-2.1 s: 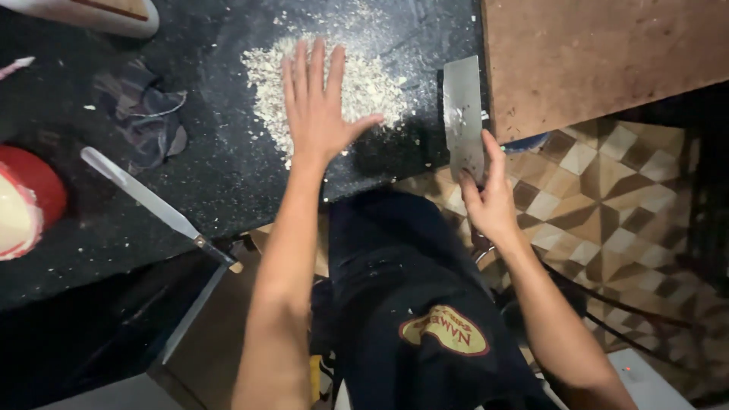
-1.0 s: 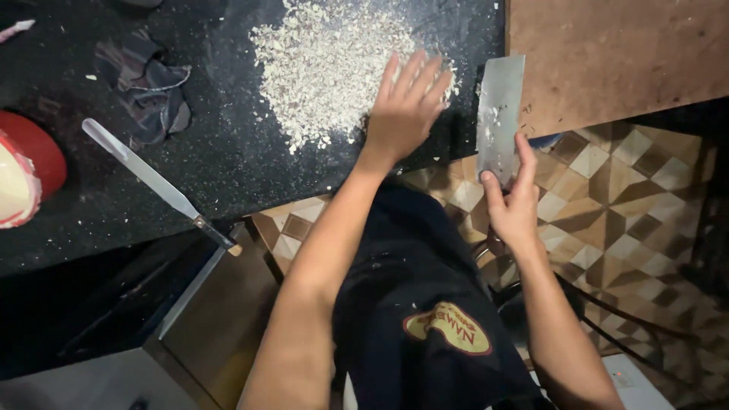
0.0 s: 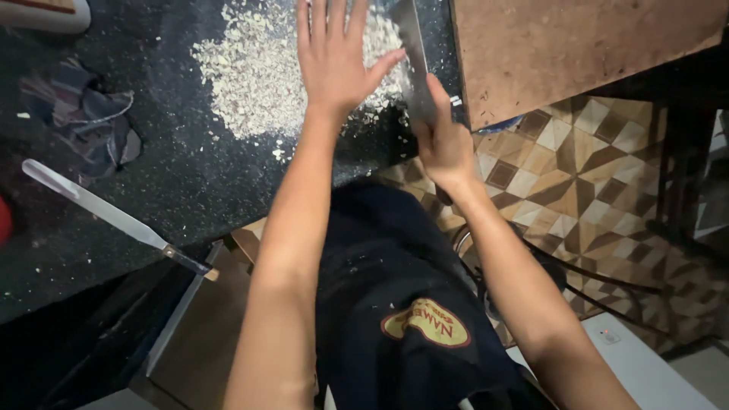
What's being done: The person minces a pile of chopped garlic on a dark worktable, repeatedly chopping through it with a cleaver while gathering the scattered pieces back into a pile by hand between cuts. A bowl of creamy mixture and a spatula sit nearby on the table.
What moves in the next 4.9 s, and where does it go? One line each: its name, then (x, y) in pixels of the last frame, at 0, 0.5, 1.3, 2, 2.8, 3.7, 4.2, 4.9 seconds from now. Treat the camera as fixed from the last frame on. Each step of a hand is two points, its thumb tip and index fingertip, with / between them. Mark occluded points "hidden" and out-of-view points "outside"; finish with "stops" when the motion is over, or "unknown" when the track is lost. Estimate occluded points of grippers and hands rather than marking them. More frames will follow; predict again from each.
steel cleaver: (418, 74) (461, 67) (428, 33) (417, 48) (435, 32) (410, 37) (402, 37) (384, 45)
pile of chopped garlic: (290, 71) (313, 74) (311, 39) stops
left hand: (404, 53)/outside (433, 134)/(440, 65) outside/(410, 4) (423, 3)/(400, 9) (427, 4)/(396, 17) (411, 2)/(380, 9) outside/(373, 12) outside/(350, 19)
right hand: (423, 122)/(441, 72) (464, 106)/(484, 54) (443, 112)/(447, 45) (424, 117)/(429, 57) (461, 112)/(446, 50) (431, 118)/(427, 50) (418, 111)/(419, 46) (405, 128)/(399, 53)

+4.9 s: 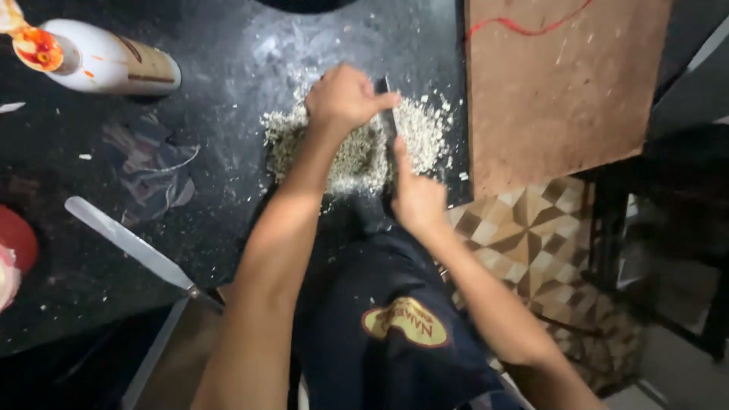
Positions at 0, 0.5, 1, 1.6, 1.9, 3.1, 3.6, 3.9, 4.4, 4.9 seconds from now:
steel cleaver: (392, 129) (379, 130) (367, 129) (382, 134) (375, 138) (393, 128) (392, 126) (396, 122) (412, 125) (402, 127)
left hand: (396, 96)/(366, 107) (381, 103)/(352, 112) (369, 105)/(336, 118) (377, 109)/(338, 117) (374, 110)/(335, 118) (395, 115)/(351, 114) (396, 113)/(357, 119) (398, 103)/(362, 108) (417, 102)/(375, 104) (413, 105)/(370, 105)
right hand: (404, 193)/(404, 136) (396, 196)/(393, 138) (388, 184)/(382, 135) (408, 180)/(392, 139) (402, 180)/(387, 138) (410, 182)/(399, 141) (403, 181)/(399, 140) (424, 174)/(405, 125) (428, 177)/(421, 131) (411, 179)/(408, 130)

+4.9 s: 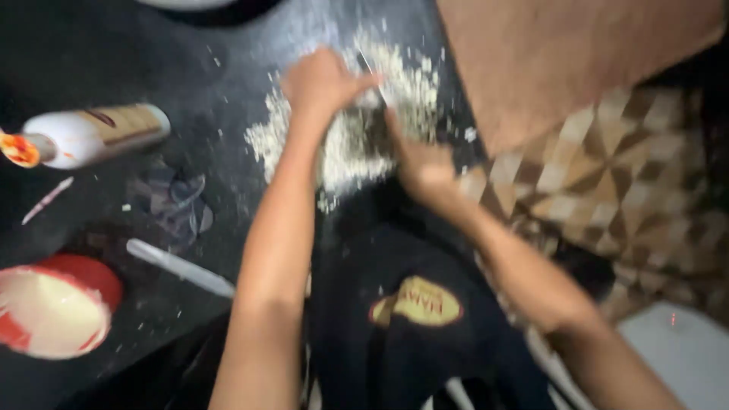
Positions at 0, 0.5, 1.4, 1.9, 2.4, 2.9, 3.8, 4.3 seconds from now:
steel cleaver: (382, 99) (364, 104) (337, 106) (358, 105) (357, 115) (367, 123) (452, 78) (426, 46)
left hand: (382, 73)/(338, 90) (367, 80)/(323, 101) (341, 93)/(304, 108) (357, 85)/(316, 100) (356, 99)/(312, 117) (365, 112)/(327, 128) (261, 146)/(223, 131) (302, 136)/(267, 101)
right hand: (413, 149)/(390, 100) (398, 152)/(376, 102) (370, 155)/(346, 125) (400, 135)/(360, 107) (399, 162)/(375, 117) (417, 161)/(378, 127) (449, 122)/(468, 73) (425, 96)/(437, 39)

